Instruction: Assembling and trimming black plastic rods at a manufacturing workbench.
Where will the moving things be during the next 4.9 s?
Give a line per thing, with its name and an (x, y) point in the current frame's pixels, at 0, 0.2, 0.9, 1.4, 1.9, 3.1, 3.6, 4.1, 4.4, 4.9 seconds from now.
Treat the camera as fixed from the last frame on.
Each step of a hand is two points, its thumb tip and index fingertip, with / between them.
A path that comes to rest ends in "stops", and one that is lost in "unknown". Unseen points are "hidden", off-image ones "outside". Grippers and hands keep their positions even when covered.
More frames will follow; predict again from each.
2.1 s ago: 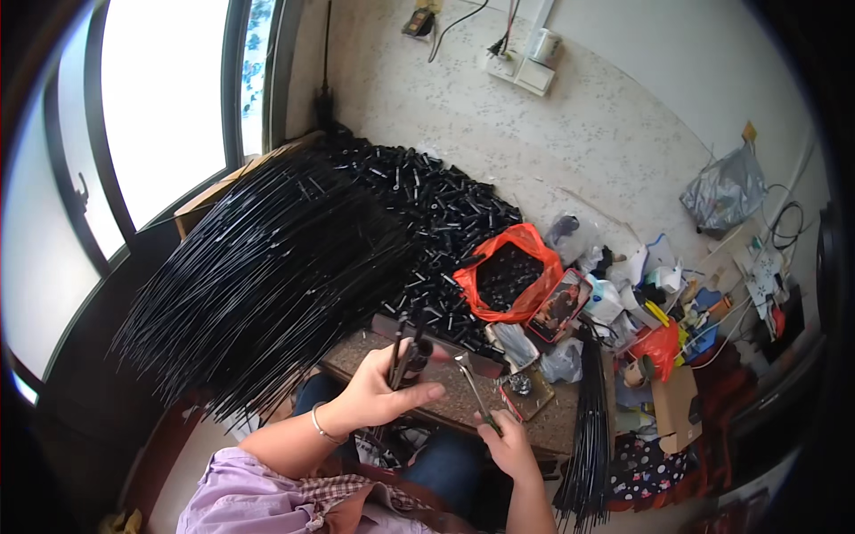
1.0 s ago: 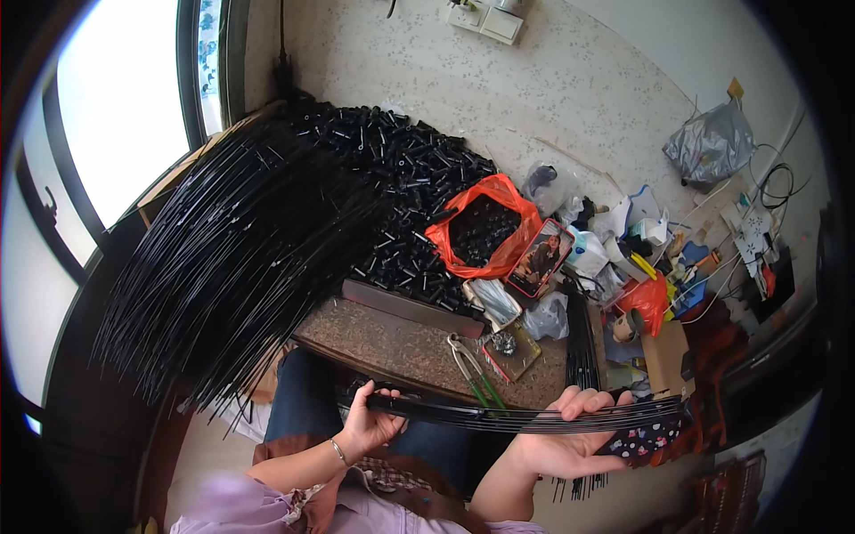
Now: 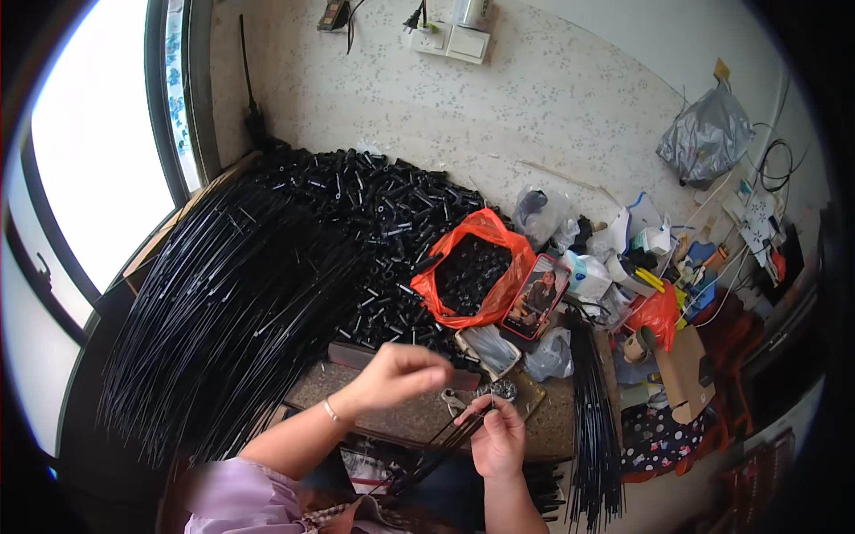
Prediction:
bundle of black umbrella ribs with hub: (438, 451) (441, 430) (424, 444) (368, 482) (377, 488) (417, 471) (393, 475) (385, 481) (380, 495) (385, 475)
small black plastic notched cap: hidden hidden (450, 369) (381, 458) (399, 464) (433, 459) (414, 466) (393, 465) (385, 484) (384, 460)
left hand: (446, 378)/(447, 373) (454, 286)/(452, 282) (438, 362)/(449, 355) (367, 452)/(376, 443) (383, 471)/(393, 461) (418, 469)/(410, 454) (420, 483)/(412, 452) (379, 484)/(414, 461) (357, 480)/(416, 480) (392, 468)/(399, 457)
right hand: (494, 414)/(481, 399) (491, 383)/(482, 372) (477, 412)/(466, 403) (404, 472)/(402, 459) (403, 473)/(417, 451) (436, 471)/(442, 446) (423, 474)/(423, 460) (394, 476)/(426, 442) (388, 496)/(411, 427) (398, 475)/(406, 476)

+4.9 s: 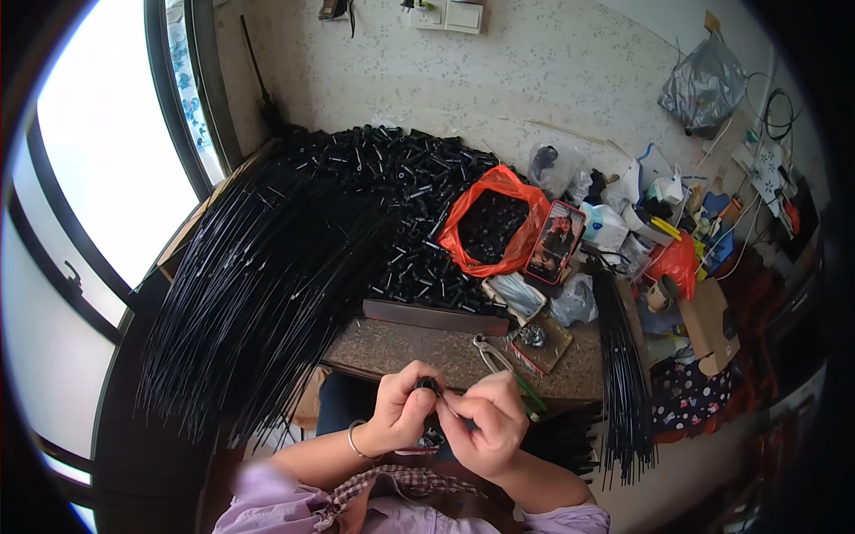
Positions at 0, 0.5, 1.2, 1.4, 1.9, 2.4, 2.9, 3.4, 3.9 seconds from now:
green-handled cutting pincers: (505, 370) (490, 376) (461, 392) (443, 432) (449, 423) (459, 427) (455, 414) (451, 419) (511, 321)
bundle of black umbrella ribs with hub: (427, 403) (435, 397) (375, 379) (383, 386) (389, 368) (393, 373) (398, 367) (423, 369) (418, 363)
small black plastic notched cap: (426, 387) (438, 388) (416, 375) (410, 371) (391, 360) (395, 364) (398, 358) (424, 362) (417, 359)
left hand: (434, 392)/(440, 386) (467, 407)/(478, 385) (374, 339)/(406, 317) (384, 348)/(410, 317) (413, 352)/(426, 318) (436, 428)/(435, 327) (447, 391)/(439, 334) (462, 374)/(456, 345) (463, 371)/(450, 328)
right hand: (440, 403)/(447, 401) (502, 414)/(504, 396) (498, 432)/(505, 416) (492, 447)/(477, 475) (457, 465)/(455, 457) (455, 465)/(453, 446) (459, 455)/(446, 435) (442, 457)/(440, 458) (532, 349)/(538, 339)

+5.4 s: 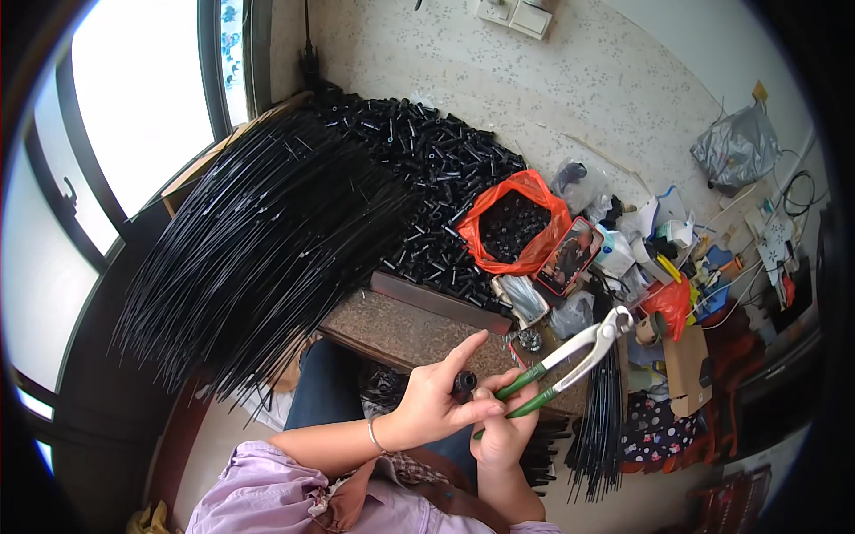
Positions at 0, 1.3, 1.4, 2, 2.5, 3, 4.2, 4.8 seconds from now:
green-handled cutting pincers: (561, 367) (472, 400) (466, 403) (475, 365) (484, 359) (502, 368) stops
bundle of black umbrella ribs with hub: (462, 390) (430, 349) (432, 350) (417, 343) (387, 341) (655, 325) (607, 360) hidden
small black plastic notched cap: (465, 382) (431, 344) (433, 346) (417, 339) (384, 331) hidden hidden hidden
left hand: (501, 410)/(484, 337) (469, 363)/(459, 340) (474, 365)/(465, 340) (459, 348)/(456, 311) (422, 353)/(436, 308) (406, 424)/(399, 419) (375, 351)/(373, 349) (234, 210)/(232, 207)
right hand: (480, 396)/(504, 378) (480, 436)/(483, 402) (468, 441)/(472, 402) (477, 404)/(478, 390) (479, 389)/(501, 366) (633, 400)/(648, 390) (604, 395)/(623, 392) (493, 383)/(500, 375)

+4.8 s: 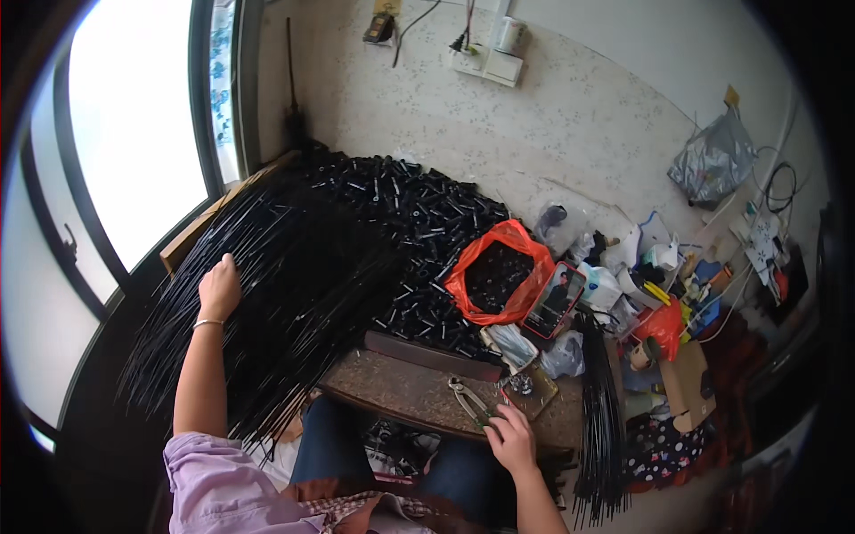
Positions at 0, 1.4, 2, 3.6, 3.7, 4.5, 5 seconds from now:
bunch of loose black umbrella ribs: hidden (430, 252) (458, 308) (429, 310) (431, 315) (444, 407) (437, 383)
left hand: (232, 273)/(231, 271) (442, 272)/(436, 277) (393, 349)/(388, 347) (450, 331)/(459, 324) (454, 335)/(463, 324) (436, 449)/(441, 440) (425, 441)/(455, 413)
right hand: (489, 428)/(495, 420) (496, 424)/(496, 413) (453, 417)/(448, 404) (549, 382)/(541, 373) (527, 390)/(522, 379) (492, 329)/(455, 336) (525, 387)/(470, 382)

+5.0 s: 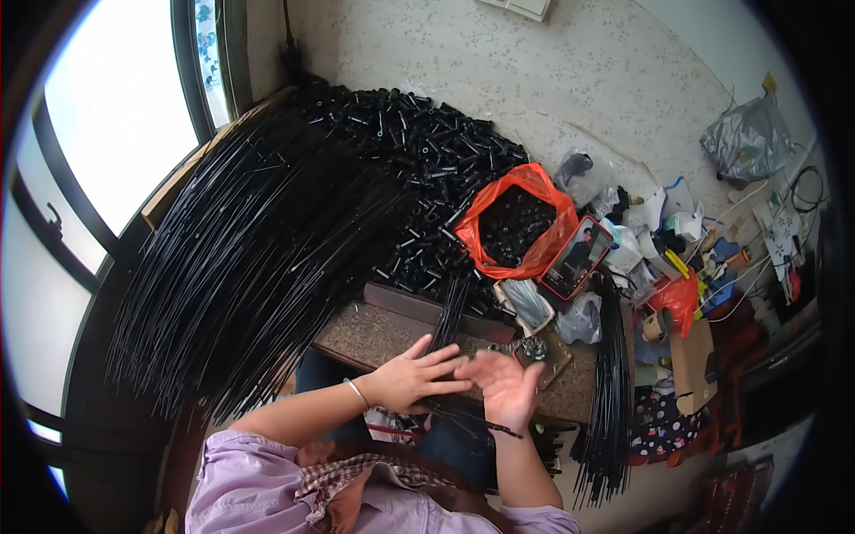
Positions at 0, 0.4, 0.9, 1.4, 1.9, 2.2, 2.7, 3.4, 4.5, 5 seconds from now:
bunch of loose black umbrella ribs: (442, 344) (434, 342) (437, 339) (438, 344) (456, 329) (451, 327) (440, 337) (439, 334) (428, 350) (423, 353)
thin metal wire: hidden hidden hidden hidden hidden (514, 297) (495, 369) (486, 375) hidden hidden
left hand: (426, 409)/(461, 379) (431, 411)/(444, 405) (439, 400)/(455, 384) (438, 407)/(451, 394) (465, 403)/(482, 391) (471, 376)/(482, 367) (480, 379)/(487, 365) (484, 403)/(490, 383) (395, 409)/(431, 372) (401, 407)/(429, 370)
right hand: (542, 360)/(480, 349) (500, 305)/(498, 289) (497, 362)/(441, 352) (448, 411)/(442, 380) (519, 310)/(521, 307) (520, 309)/(519, 303) (510, 381)/(505, 367) (502, 390)/(497, 377) (524, 309)/(526, 305) (450, 325)/(447, 320)

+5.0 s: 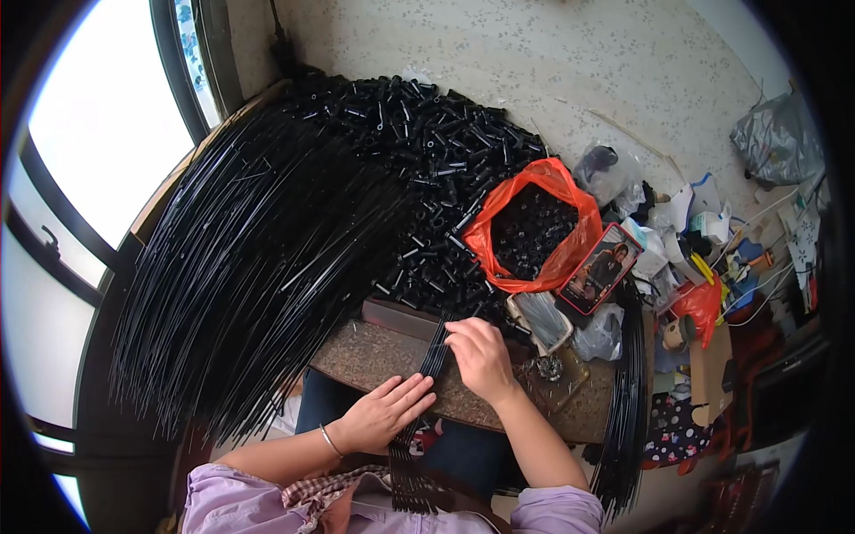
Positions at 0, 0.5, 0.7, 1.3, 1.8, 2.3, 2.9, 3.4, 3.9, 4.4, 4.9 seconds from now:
bunch of loose black umbrella ribs: (427, 374) (432, 373) (430, 374) (431, 374) (432, 375) (434, 376) (431, 379) (433, 381) (433, 382) (432, 384) (431, 396)
thin metal wire: (444, 323) (469, 325) (466, 327) (456, 322) (480, 332) (471, 327) hidden hidden hidden hidden hidden
right hand: (458, 346)/(454, 340) (486, 332)/(484, 327) (484, 337)/(480, 331) (471, 330)/(472, 322) (499, 341)/(499, 334) (490, 338)/(482, 330) (542, 326)/(546, 323) (488, 338)/(481, 332) (484, 335)/(479, 329) (478, 334)/(476, 329) (426, 493)/(411, 459)

